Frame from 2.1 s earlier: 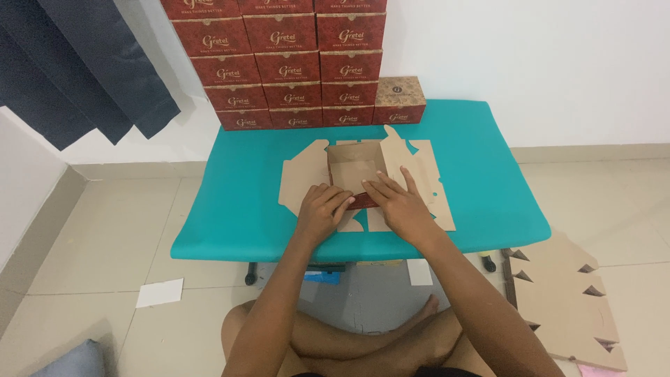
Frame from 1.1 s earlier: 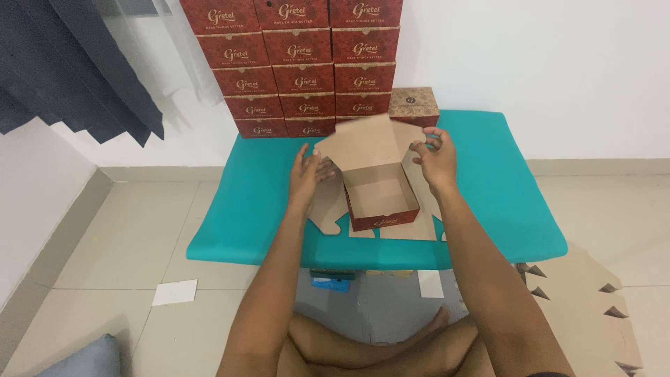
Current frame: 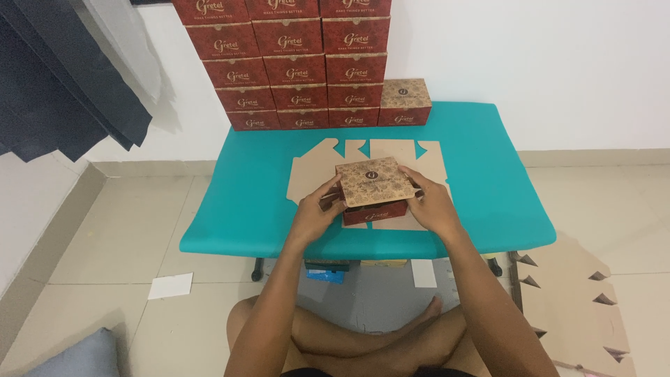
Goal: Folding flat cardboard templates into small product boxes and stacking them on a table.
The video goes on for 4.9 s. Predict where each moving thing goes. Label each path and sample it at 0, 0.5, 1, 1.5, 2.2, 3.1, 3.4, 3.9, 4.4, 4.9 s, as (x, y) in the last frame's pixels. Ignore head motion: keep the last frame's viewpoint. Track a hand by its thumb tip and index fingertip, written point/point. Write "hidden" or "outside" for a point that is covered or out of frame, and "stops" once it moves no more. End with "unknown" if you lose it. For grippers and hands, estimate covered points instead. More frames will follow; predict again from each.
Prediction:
red and tan Gretel cardboard box: (374, 192) (373, 190) (373, 189) (404, 159) (414, 76) (412, 83) stops
red and tan Gretel box folded from a flat template: (327, 172) (327, 172) (327, 172) (327, 172) (327, 172) (327, 172) (378, 188) (376, 207) (370, 202) (367, 194)
left hand: (347, 203)/(340, 177) (353, 201)/(347, 180) (349, 209)/(353, 192) (380, 174)/(369, 156) (394, 130)/(396, 103) (301, 189)/(280, 169) (360, 263)/(360, 221) (352, 253)/(359, 242) (357, 243)/(367, 231) (366, 225)/(375, 221)
right hand: (406, 188)/(403, 168) (400, 196)/(398, 177) (405, 202)/(400, 184) (429, 179)/(436, 163) (425, 83)/(438, 79) (435, 211)/(440, 181) (436, 262)/(430, 221) (446, 256)/(435, 244) (442, 217)/(428, 209) (445, 215)/(437, 210)

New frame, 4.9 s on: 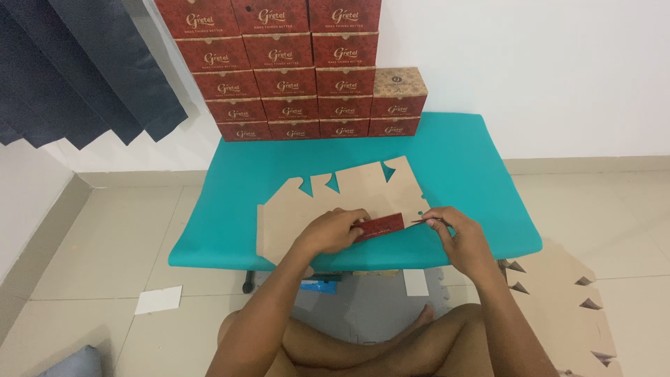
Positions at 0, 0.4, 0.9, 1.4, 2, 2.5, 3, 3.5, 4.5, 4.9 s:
red and tan Gretel box folded from a flat template: (356, 201) (360, 194) (359, 193) (363, 192) (360, 197) (351, 200) (359, 198) (362, 196) (405, 187) (385, 189)
left hand: (356, 231)/(365, 227) (370, 224)/(378, 225) (366, 218)/(373, 217) (372, 221)/(379, 221) (345, 257)/(346, 211) (333, 242)/(330, 243) (350, 222)/(345, 221) (358, 225)/(354, 221) (376, 233)/(381, 198) (369, 225)/(369, 227)
right hand: (434, 221)/(425, 215) (407, 216)/(402, 212) (429, 219)/(422, 212) (395, 214)/(392, 212) (393, 215)/(385, 212) (389, 213)/(384, 212) (381, 218)/(377, 218) (385, 220)/(378, 221) (382, 205)/(365, 160) (402, 237)/(386, 211)

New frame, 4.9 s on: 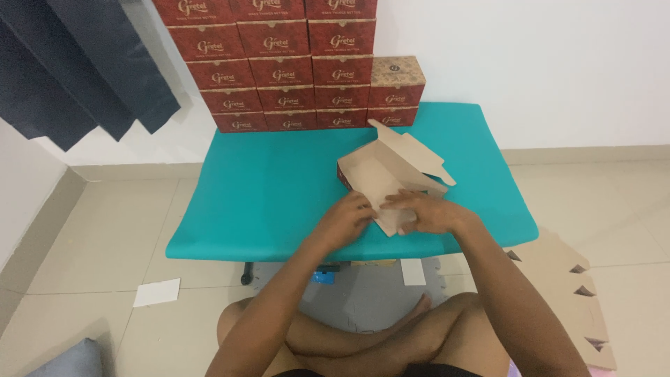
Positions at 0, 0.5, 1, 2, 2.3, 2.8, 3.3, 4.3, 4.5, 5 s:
red and tan Gretel box folded from a flat template: (384, 182) (370, 179) (366, 179) (369, 181) (367, 180) (356, 186) (374, 195) (366, 198) (365, 197) (362, 193)
left hand: (368, 219)/(368, 221) (346, 210)/(351, 207) (350, 203)/(354, 194) (355, 200)/(359, 194) (357, 201)/(361, 195) (316, 181)/(305, 167) (312, 170)/(303, 166) (337, 197)/(331, 175) (336, 202)/(330, 179) (333, 197)/(335, 181)
right hand: (402, 231)/(386, 205) (383, 201)/(377, 199) (371, 196)/(365, 199) (390, 191)/(386, 189) (378, 198)/(371, 192) (388, 198)/(379, 195) (411, 158)/(416, 152) (397, 190)/(396, 168) (396, 200)/(393, 176) (392, 199)/(387, 184)

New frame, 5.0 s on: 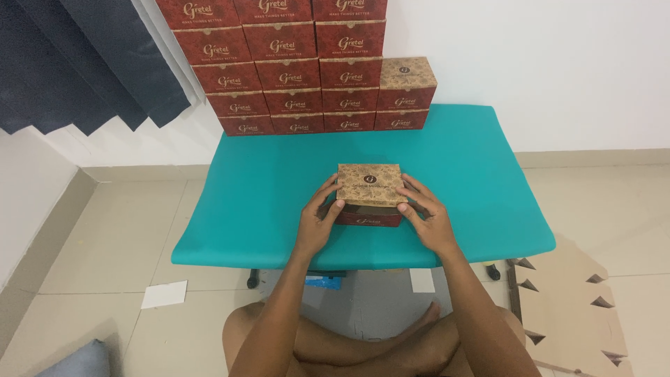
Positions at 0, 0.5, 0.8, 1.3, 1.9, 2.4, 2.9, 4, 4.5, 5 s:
red and tan Gretel box folded from a flat template: (370, 195) (369, 194) (369, 196) (424, 128) (407, 56) (410, 62) stops
bunch of flat brown cardboard templates: (567, 302) (567, 302) (567, 302) (567, 302) (567, 302) (567, 302) (567, 302) (567, 302) (646, 298) (638, 293)
left hand: (340, 198)/(342, 182) (346, 207)/(348, 201) (343, 204)/(341, 189) (410, 159)/(387, 121) (398, 121)/(404, 95) (391, 142)/(402, 109) (406, 192)/(399, 176) (526, 339)/(500, 314) (512, 332)/(482, 312) (500, 326)/(479, 315)
right hand: (400, 200)/(395, 185) (398, 208)/(392, 197) (399, 207)/(394, 195) (450, 138)/(464, 123) (431, 53)/(435, 40) (441, 64)/(457, 51) (418, 188)/(419, 175) (592, 361)/(616, 363) (583, 351)/(600, 352) (588, 349)/(594, 349)

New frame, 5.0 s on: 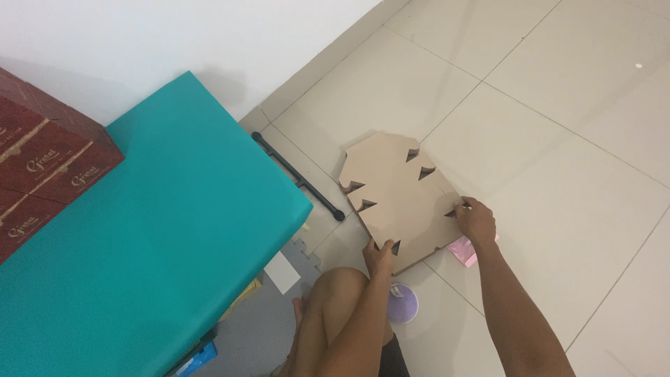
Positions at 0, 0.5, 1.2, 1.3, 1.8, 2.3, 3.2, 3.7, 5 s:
bunch of flat brown cardboard templates: (399, 201) (400, 204) (396, 203) (395, 202) (397, 202) (398, 202) (418, 203) (432, 193) outside
left hand: (388, 242)/(373, 240) (392, 240)/(382, 236) (399, 236)/(384, 229) (397, 236)/(385, 229) (398, 238)/(387, 230) (406, 237)/(389, 228) (417, 235)/(406, 224) (424, 217)/(409, 180) (71, 364)/(41, 309)
right hand: (458, 207)/(464, 200) (459, 203)/(467, 196) (458, 209)/(470, 200) (459, 208)/(471, 199) (461, 205)/(469, 194) (458, 205)/(461, 193) (483, 192)/(489, 182) (558, 131)/(574, 113) outside

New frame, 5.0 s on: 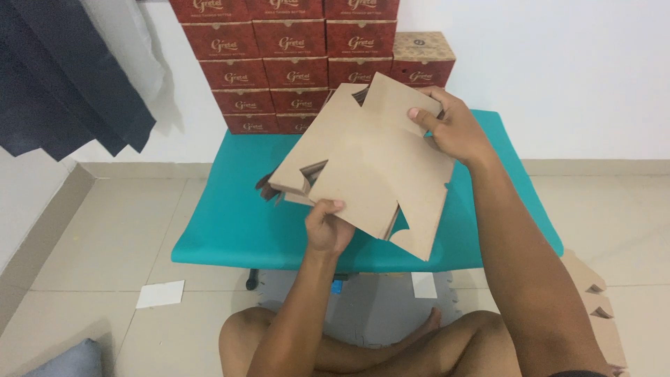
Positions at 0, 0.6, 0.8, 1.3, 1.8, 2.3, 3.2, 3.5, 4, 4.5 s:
bunch of flat brown cardboard templates: (372, 162) (360, 187) (347, 184) (347, 181) (349, 181) (342, 178) (340, 154) (366, 126) stops
left hand: (339, 212)/(340, 169) (341, 211)/(342, 199) (317, 202)/(309, 194) (323, 199)/(312, 203) (289, 238)/(271, 230) (251, 153)/(251, 169) (268, 139)/(261, 135) (276, 138)/(268, 132) (277, 150)/(275, 138) (282, 150)/(280, 145)
right hand: (416, 116)/(412, 102) (399, 140)/(395, 133) (386, 139)/(381, 131) (385, 138)/(379, 134) (438, 138)/(449, 128) (421, 160)/(434, 155) (423, 140)/(428, 142) (458, 118)/(449, 118) (457, 148)/(447, 153) (456, 151)/(444, 156)

